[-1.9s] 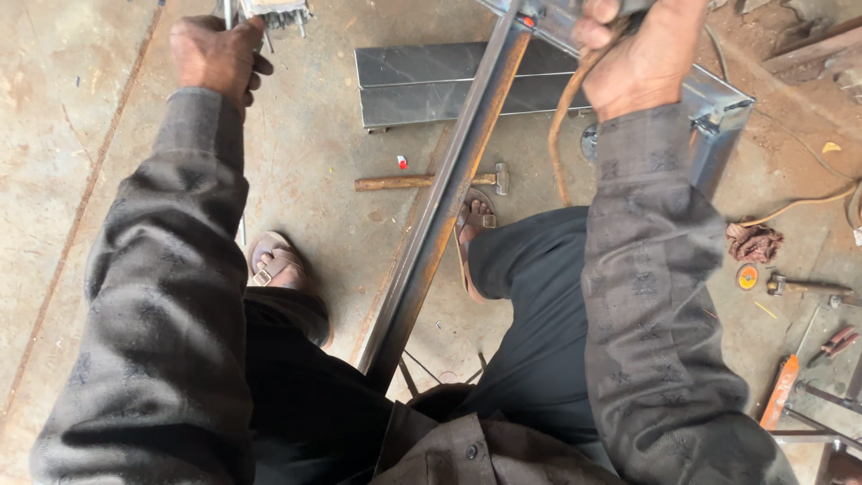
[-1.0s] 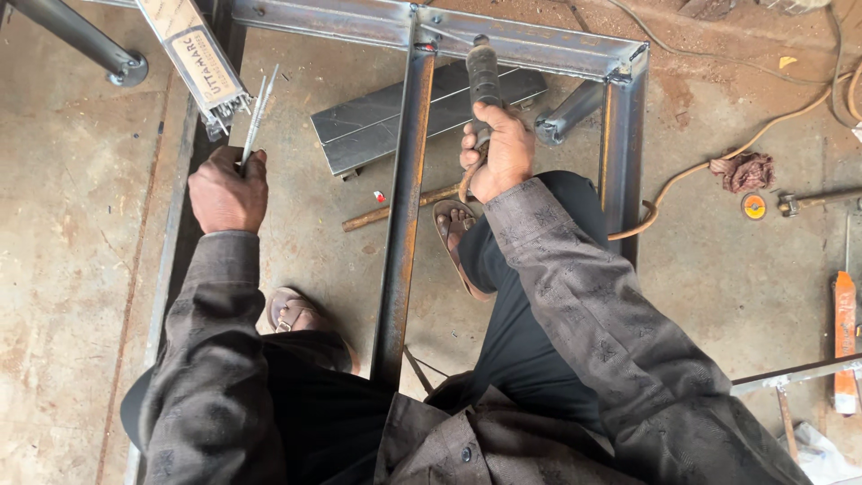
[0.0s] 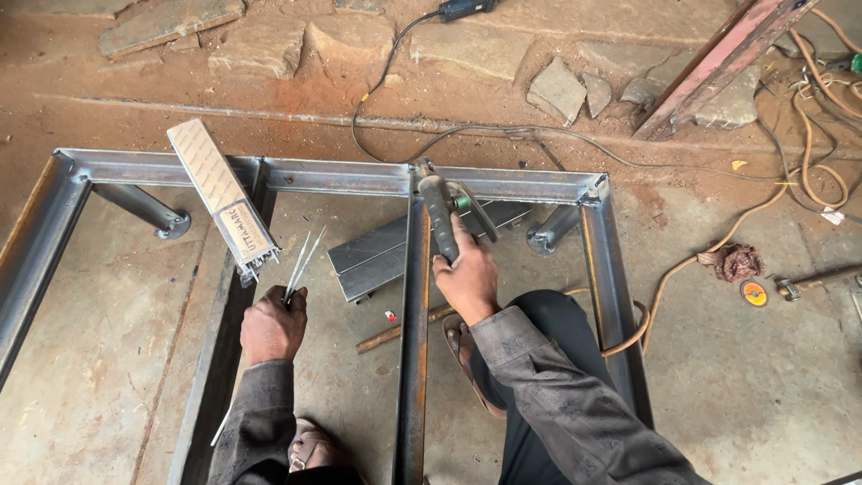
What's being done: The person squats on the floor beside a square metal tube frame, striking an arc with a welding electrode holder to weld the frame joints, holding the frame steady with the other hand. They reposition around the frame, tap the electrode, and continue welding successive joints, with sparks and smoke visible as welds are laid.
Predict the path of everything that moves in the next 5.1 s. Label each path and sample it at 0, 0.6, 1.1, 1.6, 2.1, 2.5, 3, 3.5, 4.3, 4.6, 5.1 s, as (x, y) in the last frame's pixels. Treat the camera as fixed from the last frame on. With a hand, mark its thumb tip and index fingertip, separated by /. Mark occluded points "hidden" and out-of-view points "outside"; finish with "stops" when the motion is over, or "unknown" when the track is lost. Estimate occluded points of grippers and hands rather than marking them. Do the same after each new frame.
black welding electrode holder: (438, 212) (460, 213) (445, 220) (459, 219) (456, 219) (456, 219) (450, 209) (344, 169) (291, 175) (303, 174) (281, 182)
bunch of welding rods: (276, 321) (262, 329) (257, 324) (255, 325) (252, 324) (252, 320) (222, 289) (174, 296) (198, 290) stops
left hand: (304, 290)/(290, 298) (295, 291)/(279, 300) (284, 290)/(270, 294) (285, 291)/(270, 299) (282, 289)/(268, 299) (280, 286)/(267, 293) (238, 277)/(225, 283) (172, 256)/(182, 261) (198, 247)/(214, 266) (204, 245)/(221, 258) (204, 249)/(220, 259)
right hand: (442, 254)/(464, 210) (450, 242)/(467, 215) (434, 243)/(451, 207) (460, 226)/(457, 229) (459, 225)/(457, 227) (459, 220)/(457, 223) (454, 213)/(455, 214) (332, 184)/(337, 151) (292, 207)/(304, 172) (307, 198)/(314, 187) (274, 202)/(285, 200)

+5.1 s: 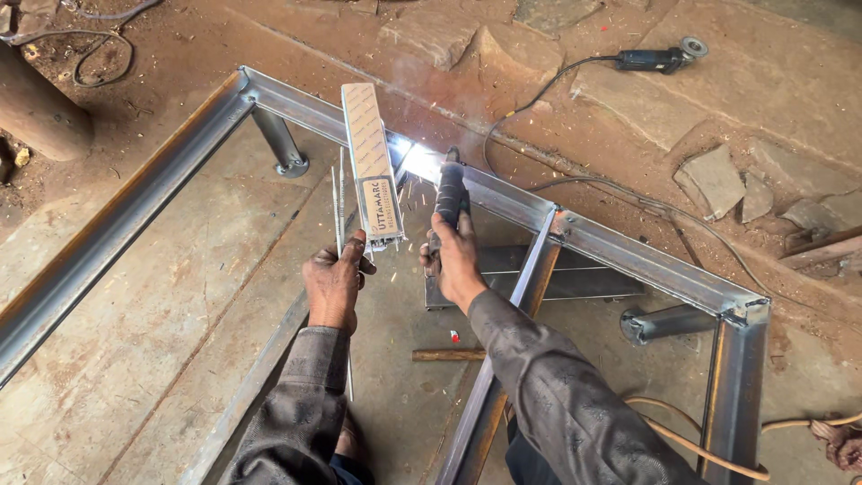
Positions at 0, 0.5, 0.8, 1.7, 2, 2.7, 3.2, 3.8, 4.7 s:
black welding electrode holder: (448, 195) (451, 202) (449, 205) (438, 214) (439, 212) stops
right hand: (435, 213)/(442, 213) (441, 212)/(445, 216) (448, 209)/(438, 217) (448, 208)/(421, 220) (449, 204)/(421, 216) stops

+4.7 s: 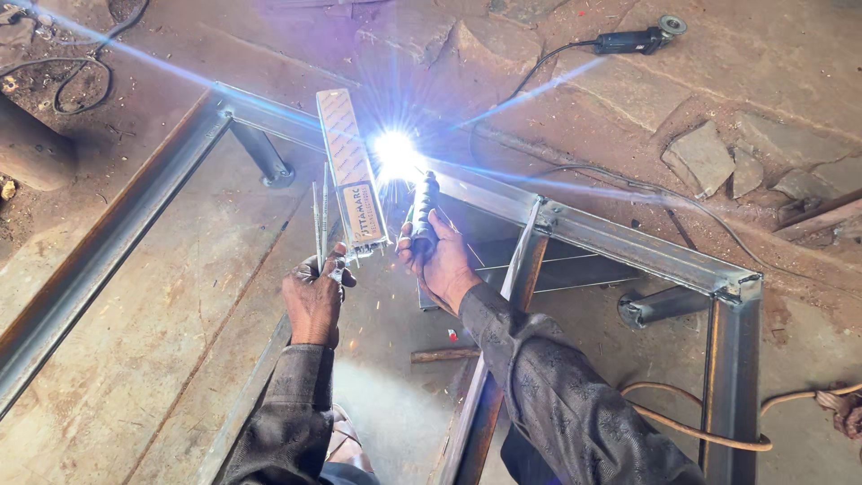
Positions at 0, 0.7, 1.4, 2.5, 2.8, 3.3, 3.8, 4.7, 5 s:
black welding electrode holder: (424, 213) (423, 206) (450, 149) (407, 170) (397, 172) (397, 168) (410, 165) (401, 161) (401, 162)
bunch of welding rods: (322, 280) (317, 275) (339, 259) (236, 285) (223, 308) (315, 263) (309, 320) stops
cardboard electrode box: (350, 168) (350, 168) (345, 155) (249, 231) (240, 298) stops
left hand: (340, 247)/(346, 263) (336, 248)/(341, 252) (345, 221)/(354, 229) (219, 259)/(224, 261) (196, 278)/(206, 283) (327, 238)/(317, 255) (336, 267)/(340, 276) (341, 277)/(340, 278) (341, 276)/(340, 277)
right hand: (433, 207)/(411, 217) (429, 201)/(414, 209) (433, 204)/(460, 161) (416, 196)/(429, 164) (399, 193)/(412, 159) (404, 193)/(418, 159) (418, 195)/(430, 167) (413, 191)/(423, 163) (411, 190)/(422, 163)

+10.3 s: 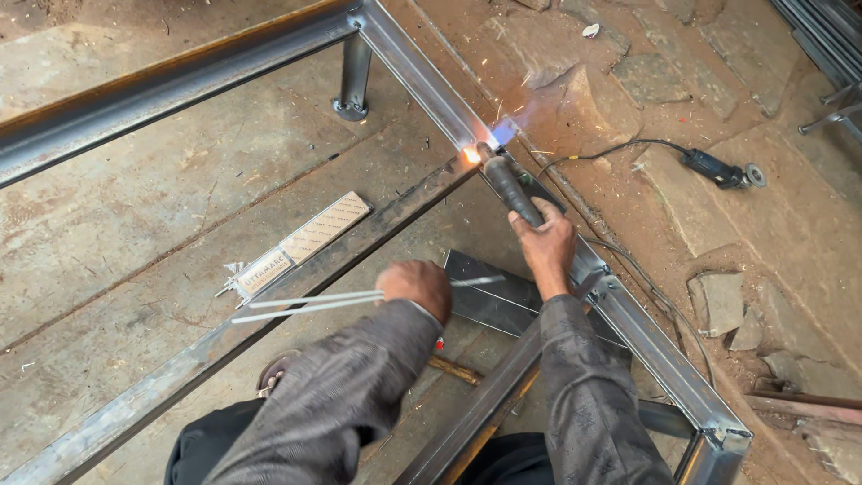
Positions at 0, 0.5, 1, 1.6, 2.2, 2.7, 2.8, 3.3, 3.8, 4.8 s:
black welding electrode holder: (509, 186) (507, 187) (627, 183) (607, 236) (601, 261) (606, 258) (611, 259) (707, 222) (626, 201) (500, 169)
bunch of welding rods: (370, 296) (393, 316) (385, 301) (365, 302) (331, 259) (346, 254) (350, 250) (346, 256) (344, 262) (343, 263)
left hand: (428, 292)/(421, 292) (446, 330)/(433, 327) (448, 319)/(443, 309) (439, 301)/(435, 297) (388, 229)/(386, 242) (380, 249)/(369, 243) (376, 253)/(364, 247) (365, 257)/(360, 246) stops
right hand: (511, 216)/(533, 200) (509, 216)/(531, 195) (602, 194)/(619, 185) (588, 242)/(582, 244) (587, 261)/(574, 263) (578, 279)/(576, 265) (582, 278)/(581, 263) (684, 199)/(714, 187) (558, 129)/(551, 74) (525, 202)/(511, 140)

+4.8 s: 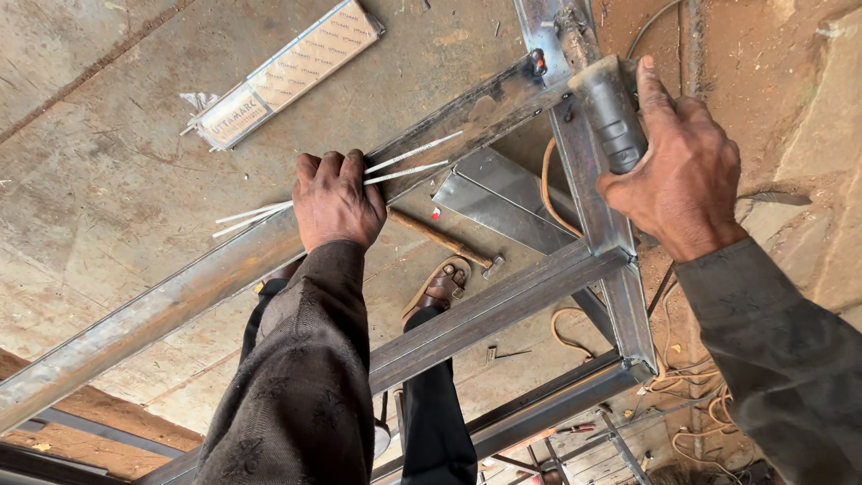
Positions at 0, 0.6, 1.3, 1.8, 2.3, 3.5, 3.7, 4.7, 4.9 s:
black welding electrode holder: (606, 105) (650, 139) (655, 118) (667, 122) (651, 120) (638, 117) (640, 113) (640, 98) (637, 81)
bunch of welding rods: (338, 186) (339, 186) (340, 176) (346, 178) (343, 180) (339, 177) (339, 179) (331, 173) (314, 164)
left hand: (367, 186)/(360, 163) (367, 184)/(360, 166) (380, 166)/(370, 146) (376, 168)/(370, 145) (383, 173)/(373, 153) (378, 165)/(371, 152) (378, 167)/(370, 155) (374, 164)/(365, 137) (362, 159)/(352, 132)
right hand: (610, 179)/(656, 61) (629, 209)/(698, 86) (667, 202)/(705, 64) (655, 172)/(708, 68) (663, 199)/(692, 75) (653, 201)/(687, 69) (651, 193)/(686, 63) (638, 176)/(684, 43) (645, 172)/(685, 32)

